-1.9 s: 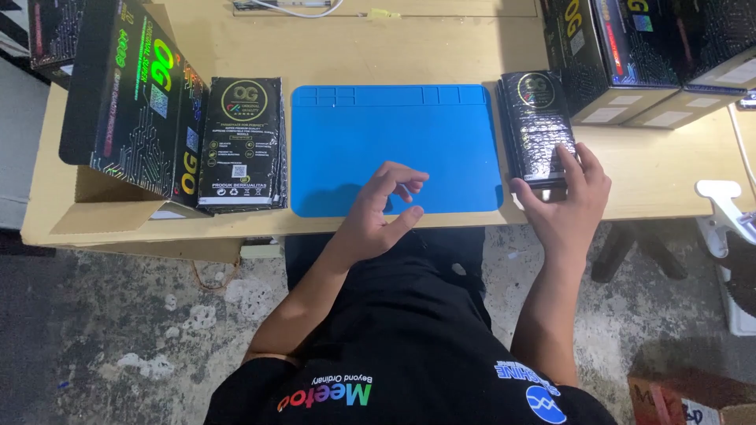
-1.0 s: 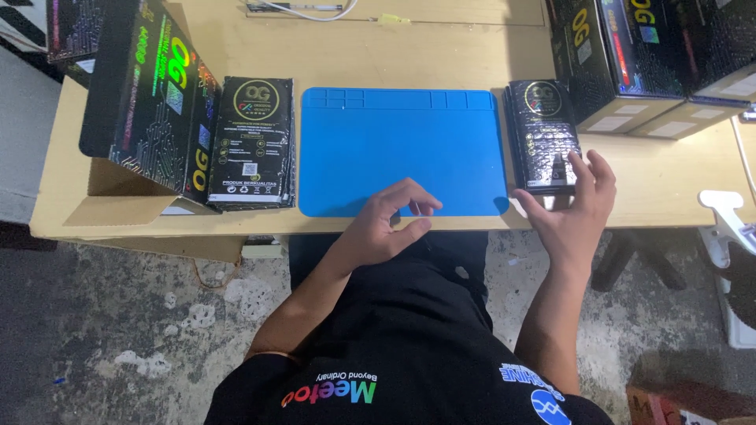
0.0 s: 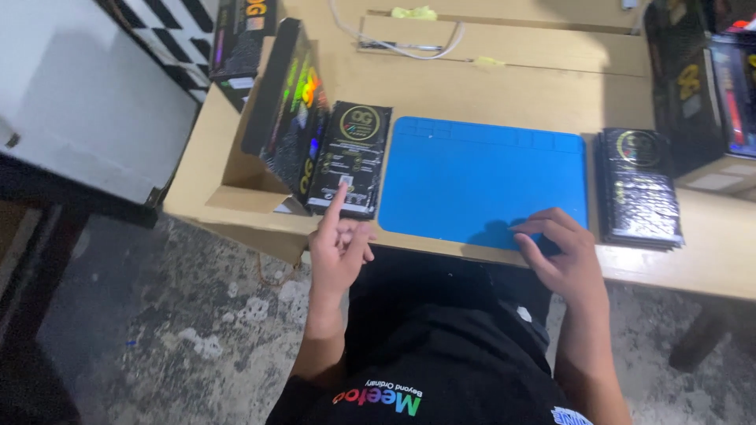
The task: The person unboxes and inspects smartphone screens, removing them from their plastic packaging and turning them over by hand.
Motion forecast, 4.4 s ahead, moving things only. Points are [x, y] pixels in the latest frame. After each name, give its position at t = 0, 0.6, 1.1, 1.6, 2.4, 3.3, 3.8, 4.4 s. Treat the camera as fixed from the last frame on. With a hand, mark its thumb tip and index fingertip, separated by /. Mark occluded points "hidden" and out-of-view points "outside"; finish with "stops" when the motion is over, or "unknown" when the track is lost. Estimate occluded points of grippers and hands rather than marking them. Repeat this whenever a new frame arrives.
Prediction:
black OG bubble pouch: [352, 159] [381, 190] [505, 216] [502, 208] [502, 224] [489, 181] [477, 182] [482, 176]
smartphone screen with film and flex cable: hidden hidden hidden hidden hidden [579, 197] [595, 177] [569, 183]
left hand: [364, 224]/[342, 185] [345, 232]/[346, 229] [437, 247]/[441, 246] [432, 228]/[438, 172] [430, 221]/[458, 190] [451, 212]/[420, 150] [455, 213]/[432, 151] [451, 207]/[445, 172]
right hand: [513, 233]/[514, 232] [522, 227]/[521, 228] [604, 230]/[601, 224] [564, 223]/[566, 223] [519, 247]/[511, 237] [607, 209]/[602, 206] [624, 213]/[618, 209] [605, 210]/[591, 207]

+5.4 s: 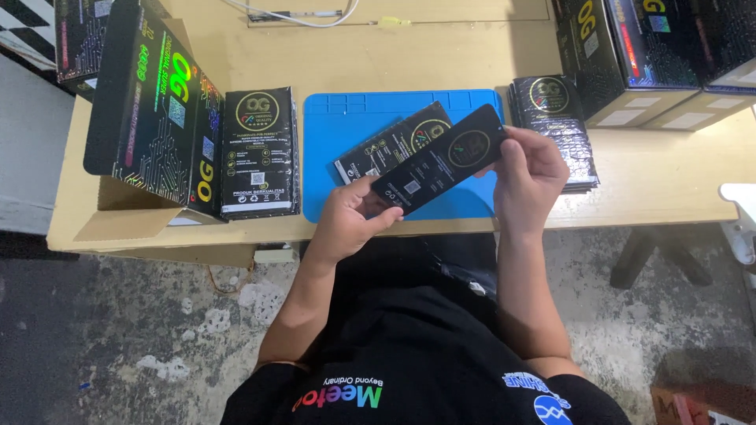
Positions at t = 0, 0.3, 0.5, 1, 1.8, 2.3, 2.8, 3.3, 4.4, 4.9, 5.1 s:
smartphone screen with film and flex cable: [439, 162] [439, 155] [433, 152] [428, 143] [433, 152] [436, 159] [429, 161] [430, 163] stops
left hand: [400, 216]/[398, 192] [399, 216]/[396, 190] [398, 218]/[395, 188] [396, 209]/[389, 186] [393, 214]/[390, 190] [386, 202]/[389, 173] [377, 191]/[382, 162] [375, 191]/[382, 162] [374, 193]/[378, 162] [376, 194]/[380, 165] [374, 195]/[381, 168]
right hand: [508, 142]/[504, 129] [508, 132]/[506, 123] [495, 118]/[496, 118] [380, 234]/[388, 240] [529, 201]/[524, 202] [518, 196]/[516, 203] [504, 195]/[503, 201] [504, 193]/[501, 200] [506, 194]/[504, 200] [506, 186]/[504, 192] [505, 184]/[502, 191]

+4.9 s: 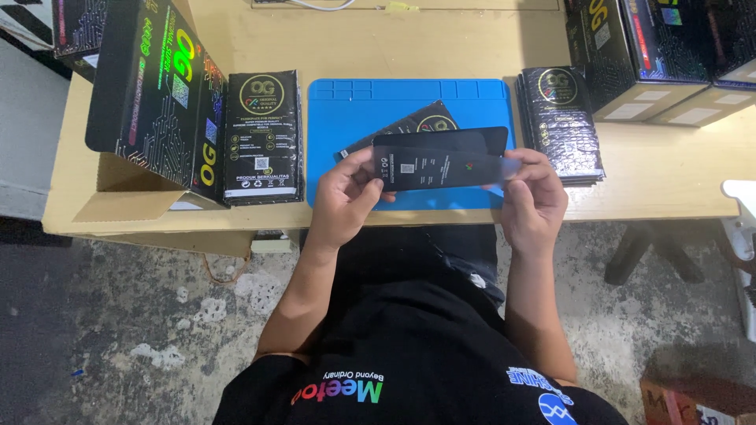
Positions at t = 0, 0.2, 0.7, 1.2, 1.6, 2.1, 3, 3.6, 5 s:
smartphone screen with film and flex cable: [441, 158] [441, 159] [440, 163] [440, 167] [439, 168] [438, 178] [442, 190] [442, 196] [444, 196]
left hand: [381, 184]/[387, 155] [380, 185]/[387, 158] [381, 186]/[390, 160] [379, 185]/[387, 160] [379, 187]/[388, 163] [371, 172]/[388, 167] [370, 172]/[380, 189] [373, 174]/[385, 189] [377, 176]/[387, 185]

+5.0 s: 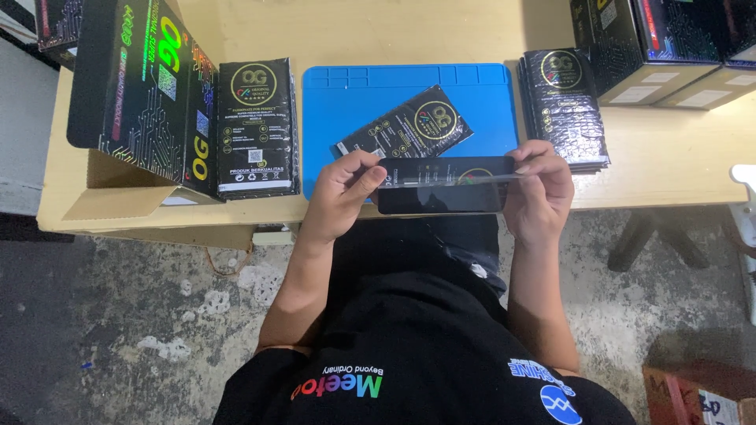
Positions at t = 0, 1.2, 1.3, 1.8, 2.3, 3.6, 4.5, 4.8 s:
smartphone screen with film and flex cable: [443, 185] [443, 182] [443, 182] [446, 186] [445, 192] [413, 116] [432, 130] [427, 126]
left hand: [374, 166]/[384, 175] [373, 164]/[383, 174] [374, 163]/[383, 175] [384, 172]/[386, 186] [391, 177]/[394, 192] [376, 168]/[365, 154] [385, 181]/[376, 168] [381, 181]/[372, 154]
right hand: [525, 169]/[525, 177] [522, 174]/[523, 181] [523, 174]/[523, 181] [527, 170]/[527, 182] [533, 177]/[536, 187] [414, 211]/[413, 142] [465, 168]/[492, 104] [468, 166]/[507, 104]

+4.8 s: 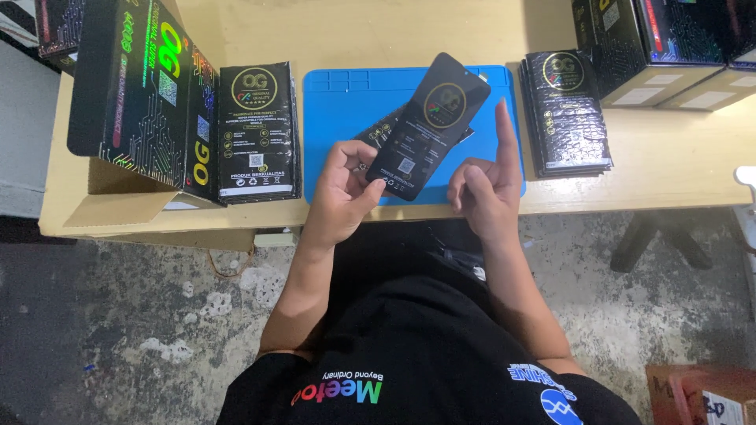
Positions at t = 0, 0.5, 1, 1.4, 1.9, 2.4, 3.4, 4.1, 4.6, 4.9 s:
smartphone screen with film and flex cable: [428, 128] [409, 121] [390, 125] [394, 125] [400, 123] [407, 126] [410, 123] [377, 118] [332, 117] [338, 123]
left hand: [382, 182]/[373, 156] [383, 183]/[378, 146] [385, 186]/[375, 153] [386, 184]/[376, 156] [387, 184]/[376, 155] [389, 184]/[381, 155] [392, 183]/[383, 155] [395, 187]/[392, 131] [342, 165]/[354, 130] [340, 169]/[355, 132]
right hand: [469, 168]/[508, 105] [450, 176]/[444, 134] [401, 177]/[399, 151] [408, 157]/[393, 151] [412, 164]/[398, 141] [431, 151]/[400, 150] [420, 167]/[407, 146] [380, 206]/[386, 155] [381, 216]/[368, 196] [386, 233]/[359, 204]

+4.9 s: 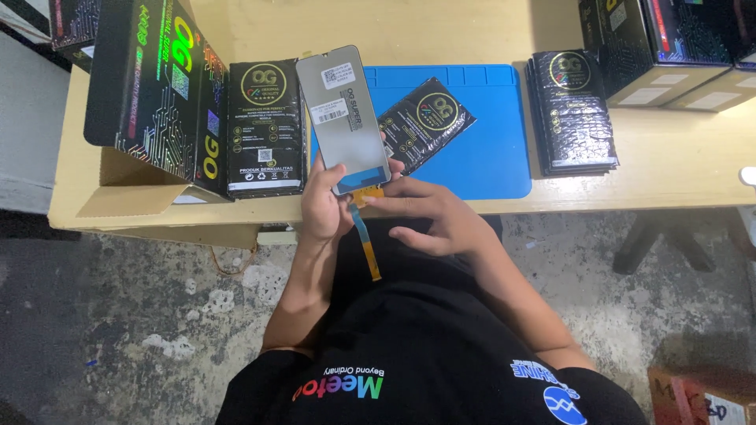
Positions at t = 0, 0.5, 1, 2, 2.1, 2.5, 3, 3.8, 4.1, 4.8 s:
smartphone screen with film and flex cable: [343, 120] [343, 122] [342, 121] [383, 143] [387, 147] [379, 142] [364, 129] [361, 127] [366, 126] [387, 144]
left hand: [344, 166]/[360, 129] [346, 175]/[367, 139] [344, 174]/[367, 134] [376, 210]/[397, 168] [390, 229]/[402, 174] [390, 216]/[396, 175] [378, 194]/[381, 148] [377, 186]/[375, 145] [389, 189]/[368, 129] [386, 211]/[382, 140]
right hand: [390, 230]/[363, 201] [379, 252]/[351, 222] [394, 294]/[372, 275] [404, 258]/[391, 236] [407, 255]/[393, 232] [409, 260]/[395, 235] [371, 210]/[418, 129] [371, 205]/[407, 134] [391, 198]/[412, 145] [416, 220]/[405, 221]

